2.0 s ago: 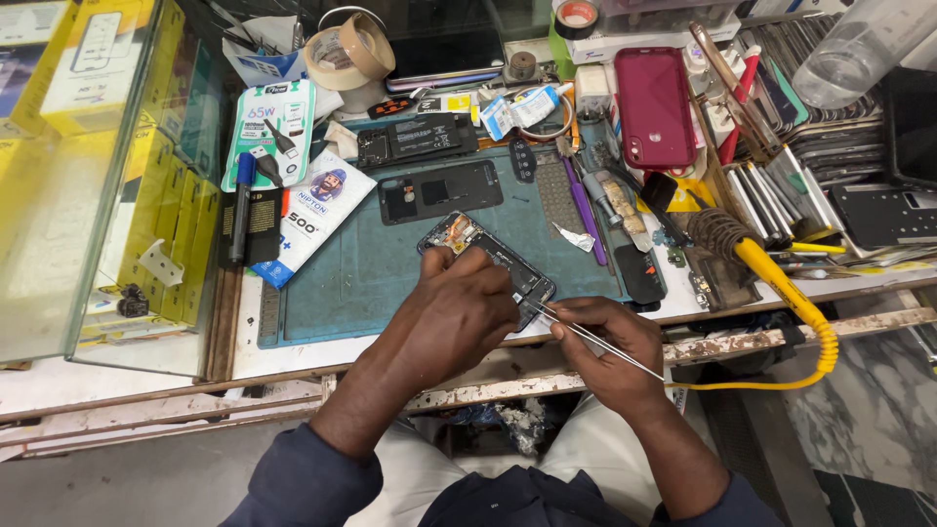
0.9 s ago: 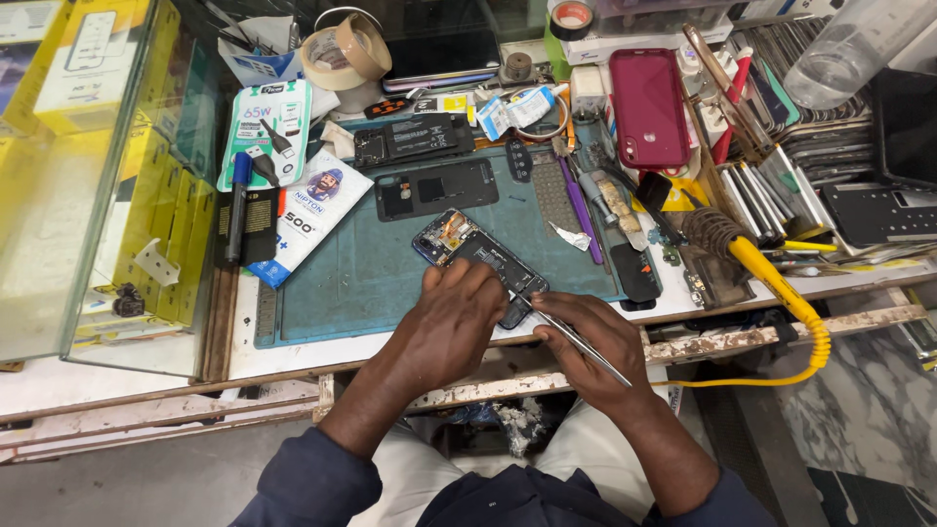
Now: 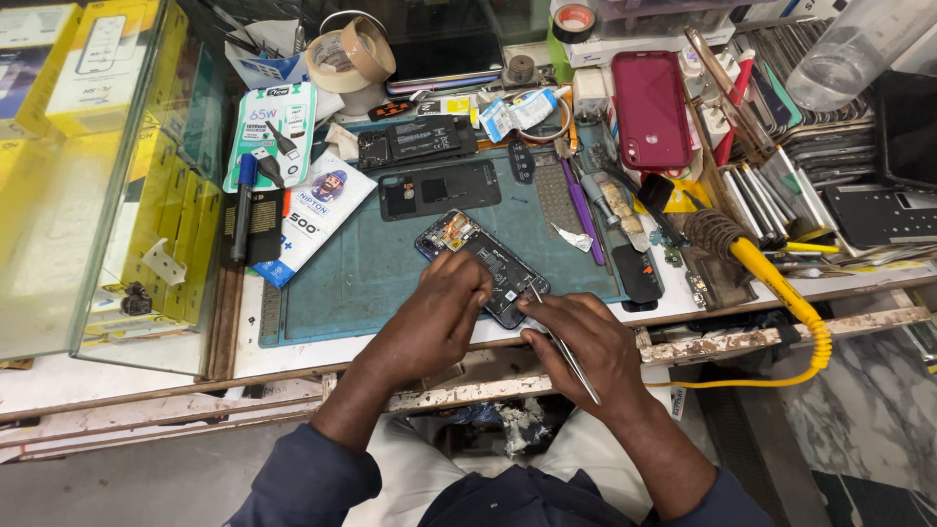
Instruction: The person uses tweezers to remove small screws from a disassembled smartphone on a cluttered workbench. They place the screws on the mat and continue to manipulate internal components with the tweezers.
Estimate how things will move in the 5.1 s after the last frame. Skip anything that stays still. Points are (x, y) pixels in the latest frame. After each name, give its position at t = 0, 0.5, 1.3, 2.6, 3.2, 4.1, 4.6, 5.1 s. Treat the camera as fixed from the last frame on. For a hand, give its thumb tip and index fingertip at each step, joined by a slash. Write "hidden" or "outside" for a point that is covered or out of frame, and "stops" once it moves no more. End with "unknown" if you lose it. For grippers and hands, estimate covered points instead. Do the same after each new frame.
silver metal tweezers: (567, 350) (579, 347) (568, 339) (565, 345) (568, 344) (557, 363) (548, 359) (543, 358)
left hand: (482, 295)/(482, 296) (315, 267)/(315, 274) (340, 275)/(340, 262) (475, 320)/(404, 217) stops
right hand: (526, 334)/(525, 303) (541, 331)/(543, 307) (524, 333)/(528, 315) (521, 339)/(532, 330) (524, 337)/(533, 331) (516, 348)/(519, 335) (511, 344)/(514, 335) (507, 343)/(510, 332)

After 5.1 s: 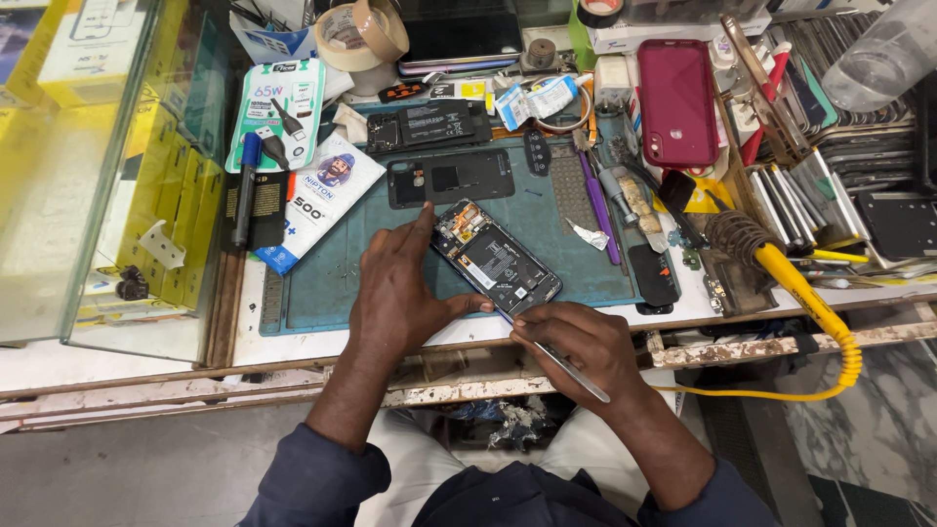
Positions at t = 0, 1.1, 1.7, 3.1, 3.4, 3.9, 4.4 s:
silver metal tweezers: (558, 359) (577, 349) (563, 354) (579, 345) stops
left hand: (485, 311)/(421, 206) (477, 314)/(441, 221) (482, 314)/(423, 217) (397, 286)/(406, 280) (324, 282)/(333, 261) (450, 282)/(427, 211) (460, 290)/(425, 211)

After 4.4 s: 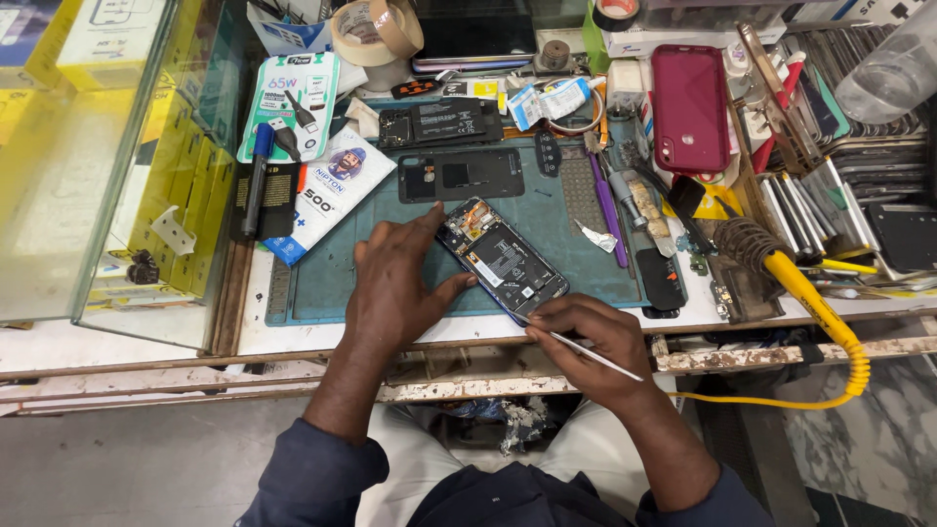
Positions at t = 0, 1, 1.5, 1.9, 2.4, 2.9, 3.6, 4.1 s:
silver metal tweezers: (583, 350) (583, 353) (590, 347) (588, 350) (587, 343) (579, 353) (568, 354) (559, 361)
right hand: (534, 335)/(542, 328) (536, 339)/(544, 331) (538, 333)/(551, 329) (537, 337)/(543, 330) (537, 333)/(543, 326) (533, 334)/(542, 328) (524, 332)/(530, 325) (519, 334)/(521, 328)

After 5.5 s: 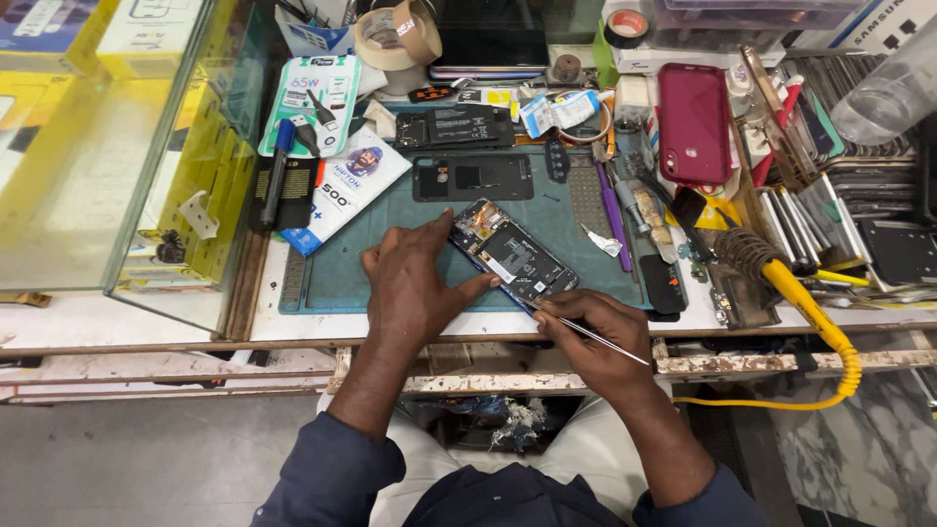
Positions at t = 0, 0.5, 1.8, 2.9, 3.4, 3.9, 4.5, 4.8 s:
left hand: (493, 286)/(446, 212) (517, 313)/(521, 291) (500, 282)/(504, 285) (467, 284)/(445, 228) (488, 290)/(448, 214) stops

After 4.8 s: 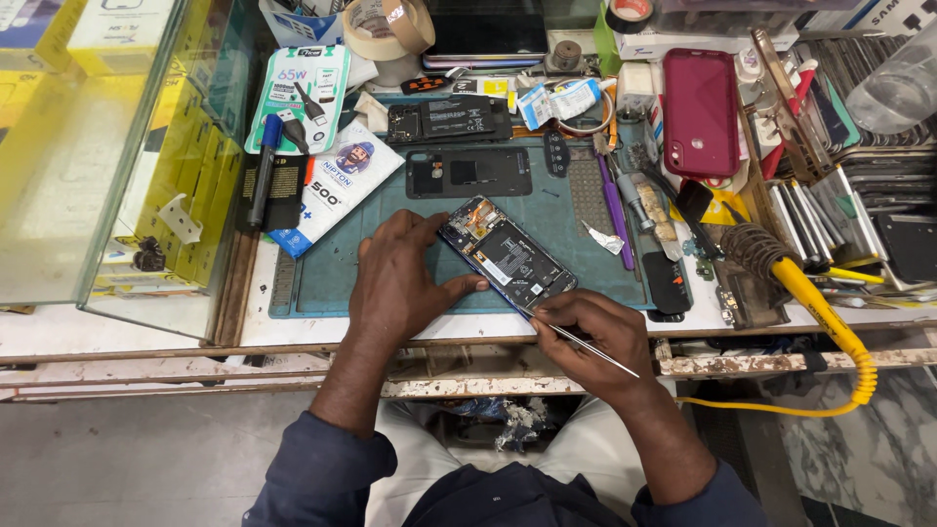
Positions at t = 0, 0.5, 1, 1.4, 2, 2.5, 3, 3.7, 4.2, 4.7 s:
left hand: (483, 291)/(445, 217) (483, 293)/(444, 217) (482, 291)/(443, 218) (481, 292)/(442, 218) (499, 307)/(502, 292) (506, 300)/(499, 302) (495, 289)/(497, 287) (454, 271)/(458, 267) (359, 243)/(353, 248) (400, 254)/(399, 243)
right hand: (537, 325)/(549, 319) (535, 324)/(548, 318) (531, 328)/(543, 322) (528, 329)/(534, 319) (534, 321)/(540, 308) (538, 325)/(548, 312) (539, 331)/(544, 302) (541, 317)/(540, 293) (542, 314)/(548, 289) (536, 317)/(539, 303)

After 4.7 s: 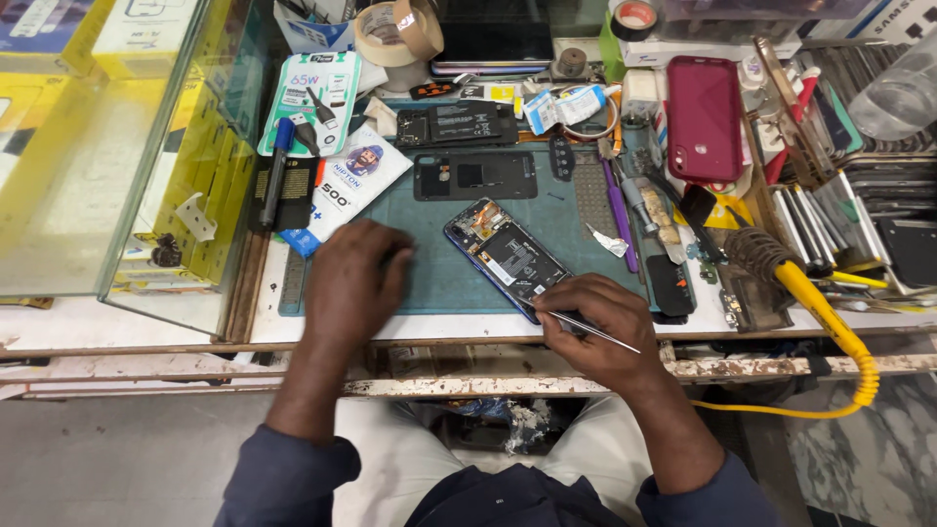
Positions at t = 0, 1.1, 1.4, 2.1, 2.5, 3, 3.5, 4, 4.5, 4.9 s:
silver metal tweezers: (584, 326) (561, 343) (559, 345) (558, 341) (570, 345) (568, 344) (569, 343) (564, 340) stops
left hand: (406, 253)/(406, 242) (448, 260)/(442, 223) (450, 261)/(441, 221) (494, 293)/(495, 286) (485, 281)/(499, 280) (478, 284)/(496, 280) (431, 259)/(439, 255) (396, 253)/(391, 235) (466, 273)/(468, 247) (496, 296)/(496, 285)
right hand: (540, 316)/(543, 302) (525, 322)/(530, 314) (522, 323)/(527, 316) (524, 322)/(525, 311) (531, 320)/(538, 313) (528, 322)/(537, 315) (528, 323)/(536, 316) (524, 320)/(529, 311) stops

